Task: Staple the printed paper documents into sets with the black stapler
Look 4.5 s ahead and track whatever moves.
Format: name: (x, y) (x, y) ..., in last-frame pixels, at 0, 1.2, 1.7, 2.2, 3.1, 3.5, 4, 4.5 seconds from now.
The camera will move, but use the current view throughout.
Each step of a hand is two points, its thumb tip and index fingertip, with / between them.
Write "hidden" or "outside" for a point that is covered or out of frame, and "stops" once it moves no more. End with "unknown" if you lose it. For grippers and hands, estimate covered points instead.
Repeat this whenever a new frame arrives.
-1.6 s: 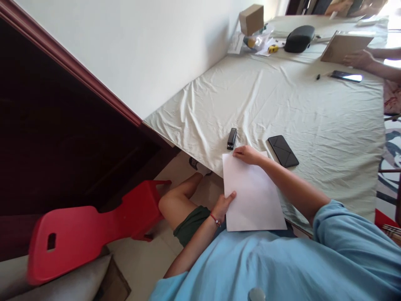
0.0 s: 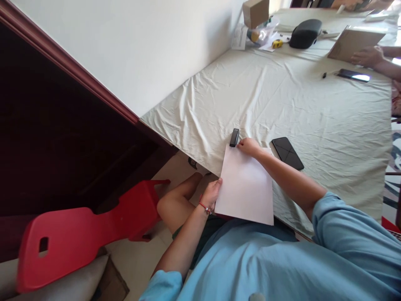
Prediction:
stack of white printed papers: (246, 185) (243, 185) (245, 188) (247, 199) (243, 188) (254, 191) stops
left hand: (223, 178)/(228, 184) (222, 178)/(227, 184) (230, 188)/(230, 196) (231, 204)/(232, 211) (231, 205)/(233, 207) (237, 204)/(239, 208) (241, 207)/(240, 202) (245, 212)/(243, 209)
right hand: (238, 146)/(238, 149) (243, 150)/(230, 145) (246, 154)/(241, 147) (264, 171)/(262, 162) (273, 169)/(271, 158) (273, 176)/(265, 171) (273, 173)/(268, 170) (273, 173)/(268, 170)

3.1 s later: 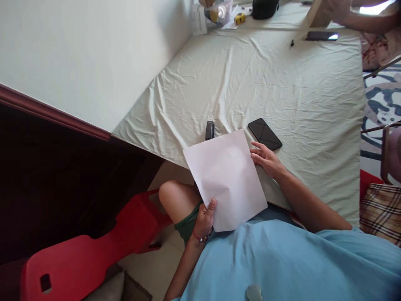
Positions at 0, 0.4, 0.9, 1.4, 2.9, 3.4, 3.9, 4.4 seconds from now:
stack of white printed papers: (226, 180) (237, 180) (238, 178) (239, 178) stops
left hand: (214, 199)/(222, 199) (223, 197)/(228, 199) (227, 199)/(228, 193) (232, 202)/(233, 199) (239, 207)/(235, 196) (237, 207)/(237, 202) (237, 207)/(238, 202) (237, 208)/(235, 197)
right hand: (251, 154)/(250, 143) (251, 161)/(245, 158) (251, 158)/(248, 156) (252, 158)/(248, 156) (252, 158)/(248, 155) (252, 158)/(247, 156) (252, 158)/(248, 156) (253, 155)/(251, 157)

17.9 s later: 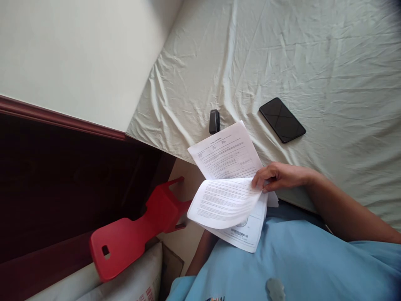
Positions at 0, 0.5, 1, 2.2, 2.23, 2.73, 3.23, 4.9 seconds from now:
stack of white printed papers: (229, 181) (228, 169) (243, 170) (244, 175) (244, 174) (244, 170) (241, 176) (249, 180)
right hand: (264, 192)/(260, 193) (261, 183)/(249, 170) (264, 150)/(265, 154) (251, 139)/(258, 122) (250, 138)/(259, 121) (253, 153)/(254, 150) (249, 160)/(250, 158) (222, 141)/(225, 143)

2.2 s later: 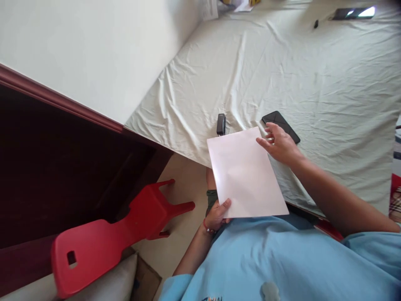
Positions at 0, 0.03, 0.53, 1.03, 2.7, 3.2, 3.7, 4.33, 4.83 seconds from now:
stack of white printed papers: (245, 175) (246, 174) (247, 169) (244, 174) (251, 179) (249, 176) (244, 169) stops
left hand: (230, 199)/(232, 209) (230, 199)/(232, 209) (222, 182)/(224, 178) (224, 158)/(227, 158) unknown
right hand: (257, 141)/(262, 128) (255, 140)/(263, 127) (257, 153)/(257, 152) (254, 159)/(253, 159) (229, 140)/(231, 143) (229, 138)/(231, 142) (227, 133)/(229, 137) (225, 130)/(217, 129) (223, 130)/(218, 132)

